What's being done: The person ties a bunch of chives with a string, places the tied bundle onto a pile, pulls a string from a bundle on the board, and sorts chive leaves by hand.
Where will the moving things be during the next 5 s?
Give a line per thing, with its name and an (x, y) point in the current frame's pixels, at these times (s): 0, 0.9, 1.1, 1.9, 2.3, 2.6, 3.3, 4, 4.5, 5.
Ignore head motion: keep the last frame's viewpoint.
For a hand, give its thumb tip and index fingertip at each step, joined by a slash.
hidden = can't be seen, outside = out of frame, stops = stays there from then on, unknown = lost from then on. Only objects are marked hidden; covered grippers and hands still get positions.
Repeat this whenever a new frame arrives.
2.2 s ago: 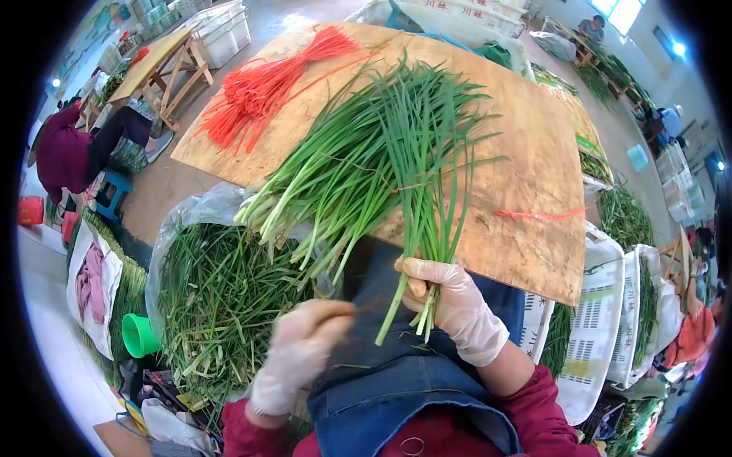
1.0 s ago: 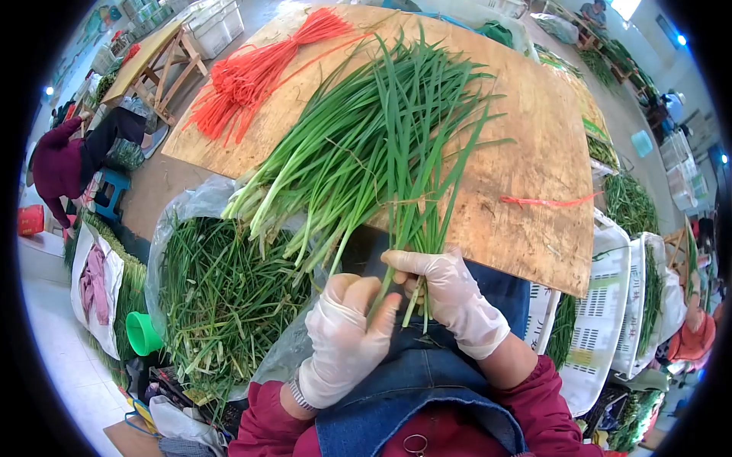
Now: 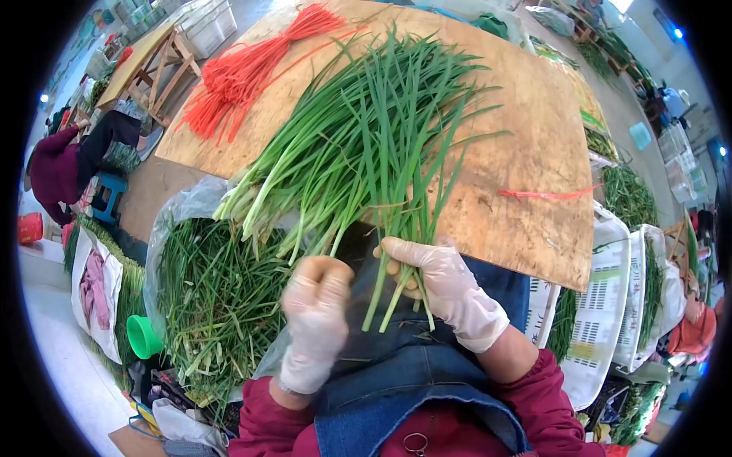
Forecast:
bunch of trimmed chives: (407, 185) (439, 190) (433, 193) (449, 180) (473, 169) (442, 179) (471, 173) (433, 179) (439, 178) (440, 177)
left hand: (339, 269)/(343, 268) (77, 268)/(71, 261) (236, 283)/(236, 268) (454, 233)/(453, 206) (225, 49)/(233, 20) (345, 251)/(338, 238) (331, 238)/(332, 232) (236, 331)/(233, 325) (221, 306)/(229, 306) (354, 248)/(350, 246)
right hand: (387, 239)/(383, 251) (425, 262)/(429, 265) (419, 271)/(419, 269) (434, 273)/(427, 262) (476, 225)/(459, 227) (424, 231)/(411, 235) (452, 227)/(435, 226) (404, 230)/(392, 237) (413, 234)/(402, 238) (407, 235)/(404, 238)

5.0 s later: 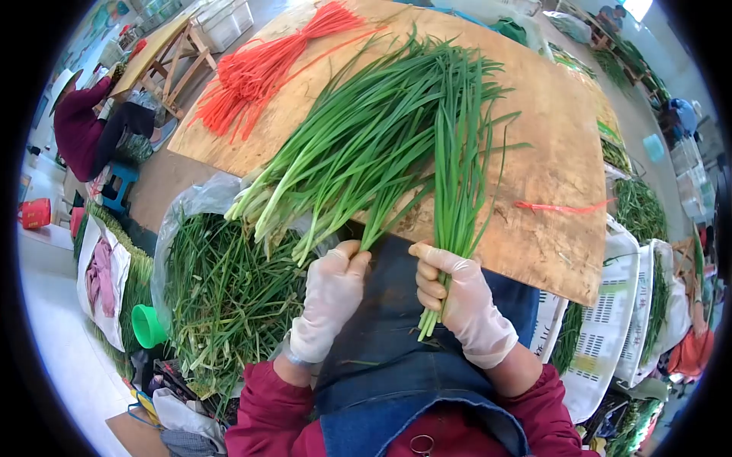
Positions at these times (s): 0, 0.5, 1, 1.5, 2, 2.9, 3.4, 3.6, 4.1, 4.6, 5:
bunch of trimmed chives: (459, 189) (446, 196) (456, 189) (445, 194) (448, 197) (446, 189) (453, 189) (455, 189) (465, 177) (447, 186) (480, 179)
left hand: (368, 255)/(363, 252) (349, 317)/(358, 320) (330, 250)/(328, 240) (403, 295)/(399, 292) (398, 286)/(403, 288) (403, 300)/(406, 285) (367, 269)/(373, 254) (373, 261)/(375, 246) (311, 247)/(301, 238) (375, 290)/(373, 281) (352, 300)/(351, 285)
right hand: (423, 246)/(419, 249) (405, 253)/(398, 243) (428, 239)/(412, 240) (410, 254)/(405, 254) (414, 251)/(400, 251) (413, 250)/(408, 242) (432, 252)/(415, 245) (436, 252)/(417, 246) (446, 238)/(423, 235) (415, 248)/(409, 241) (458, 234)/(451, 236)

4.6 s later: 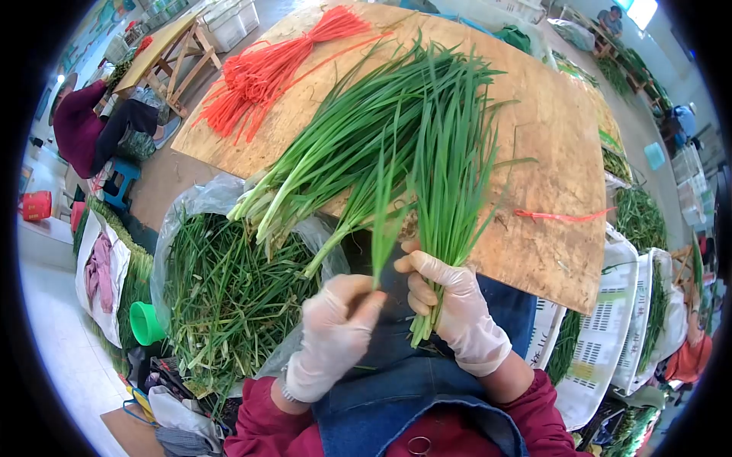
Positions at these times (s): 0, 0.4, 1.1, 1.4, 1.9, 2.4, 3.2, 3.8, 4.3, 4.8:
bunch of trimmed chives: (450, 194) (482, 188) (479, 192) (484, 197) (450, 198) (449, 198) (468, 205) (468, 201) (466, 202) (468, 210)
thick chive stalks: (355, 215) (355, 215) (400, 204) (395, 224) (404, 231) (405, 229) (423, 241) (431, 232) (424, 233) (427, 238)
left hand: (376, 295)/(374, 286) (353, 304)/(353, 290) (366, 255)/(368, 233) (366, 259)/(366, 256) (383, 272)/(387, 273) (379, 284)/(392, 289) (413, 276)/(416, 277) (265, 321)/(275, 309) (361, 324)/(348, 303) (400, 277)/(404, 279)
right hand: (417, 255)/(411, 248) (459, 242)/(452, 243) (453, 245)/(448, 245) (461, 250)/(458, 252) (410, 254)/(415, 265) (410, 254)/(404, 255) (432, 259)/(434, 267) (437, 248)/(439, 252) (431, 248)/(434, 258) (433, 258)/(434, 266)

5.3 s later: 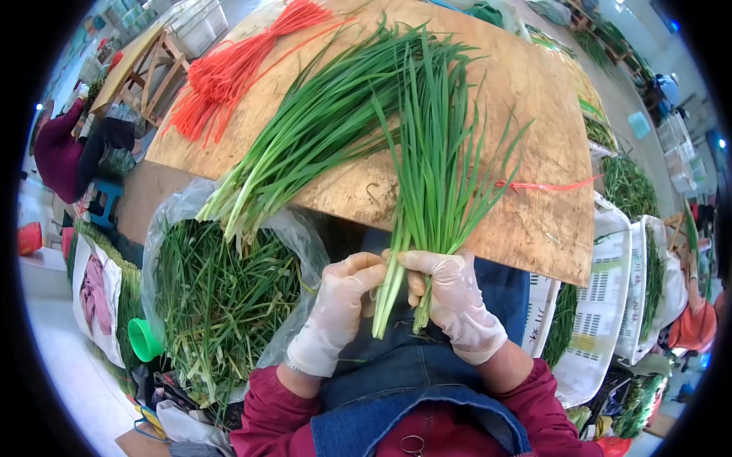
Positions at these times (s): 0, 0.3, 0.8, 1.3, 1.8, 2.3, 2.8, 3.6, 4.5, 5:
bunch of trimmed chives: (435, 192) (427, 193) (425, 192) (436, 188) (423, 181) (426, 142) (401, 168) (416, 150) (420, 144) (390, 153)
left hand: (383, 265)/(390, 269) (389, 267)/(389, 268) (390, 262)/(393, 260) (321, 274)/(322, 274) (204, 307)/(199, 291) (249, 246)/(239, 239) (354, 273)/(359, 265) (308, 275)/(308, 275) (208, 229)/(209, 223) (312, 285)/(304, 245)
right hand: (404, 252)/(395, 253) (395, 253)/(401, 253) (400, 251)/(402, 254) (412, 252)/(407, 244) (416, 242)/(391, 234) (410, 197)/(395, 198) (368, 244)/(370, 245) (382, 227)/(384, 229) (392, 219)/(386, 204) (361, 219)/(355, 212)

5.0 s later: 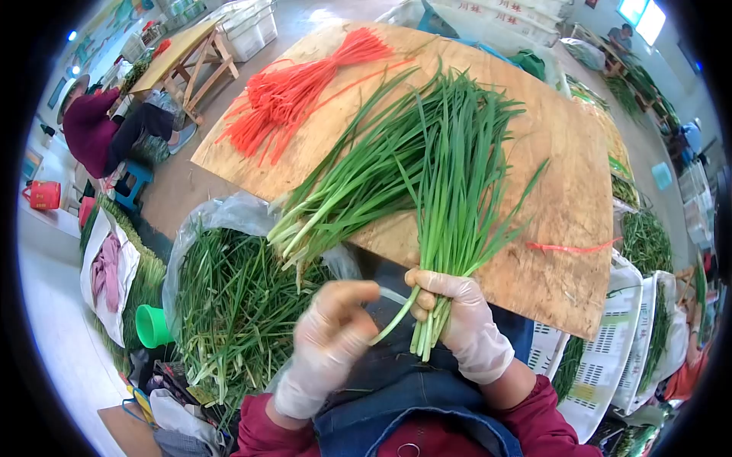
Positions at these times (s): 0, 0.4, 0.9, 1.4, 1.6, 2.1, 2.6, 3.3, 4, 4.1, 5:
bunch of trimmed chives: (453, 217) (470, 223) (486, 216) (469, 212) (470, 215) (462, 220) (466, 213) (562, 151) (514, 212) (534, 204) (621, 136)
loose pile of untrimmed chives: (357, 171) (357, 171) (357, 171) (357, 171) (357, 171) (357, 171) (357, 171) (357, 171) (375, 172) (381, 169) (387, 157)
left hand: (374, 325)/(370, 289) (321, 339)/(325, 325) (314, 227)/(304, 217) (409, 301)/(414, 291) (394, 304)/(402, 294) (399, 259)/(396, 257) (354, 277)/(335, 244) (162, 183)/(174, 166) (320, 269)/(319, 234) (330, 253)/(330, 219) (370, 235)/(360, 184)
right hand: (421, 272)/(413, 263) (445, 277)/(434, 265) (472, 271)/(450, 256) (426, 270)/(424, 275) (426, 268)/(424, 269) (426, 267)/(420, 267) (442, 265)/(431, 264) (571, 199)/(538, 187) (513, 258)/(505, 260) (534, 250)/(525, 254) (628, 161)/(611, 161)

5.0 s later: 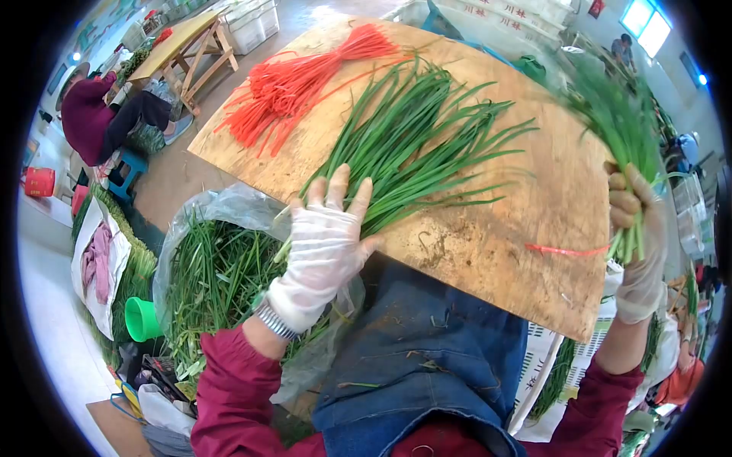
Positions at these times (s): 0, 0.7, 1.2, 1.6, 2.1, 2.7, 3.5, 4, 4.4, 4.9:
bunch of trimmed chives: (624, 143) (493, 204) (485, 203) stops
loose pile of untrimmed chives: (395, 151) (338, 176) stops
single chive stalk: hidden hidden (363, 194) (382, 231) (386, 238) (411, 228) (516, 184) (456, 190) (381, 219) (323, 202)
thin stray chive leaves: hidden hidden hidden (323, 232) (323, 232) (323, 232) (235, 202) (273, 224) (252, 208) (257, 212)
left hand: (372, 230)/(365, 178) (274, 232)/(270, 222) (333, 252)/(324, 250) (336, 290)/(341, 291) (339, 282)/(347, 289) (290, 275)/(274, 242) (235, 195)/(251, 194) (294, 227)/(285, 229) (251, 228)/(256, 226) (262, 231)/(264, 227)
right hand: (631, 167)/(613, 167) (492, 254)/(483, 248) (431, 261)/(424, 266) (360, 260)/(357, 271) (375, 261)/(364, 264) (410, 245)/(396, 246) (549, 217)/(520, 205) (471, 214)/(441, 210) (356, 240)/(350, 241) (299, 240)/(302, 239)

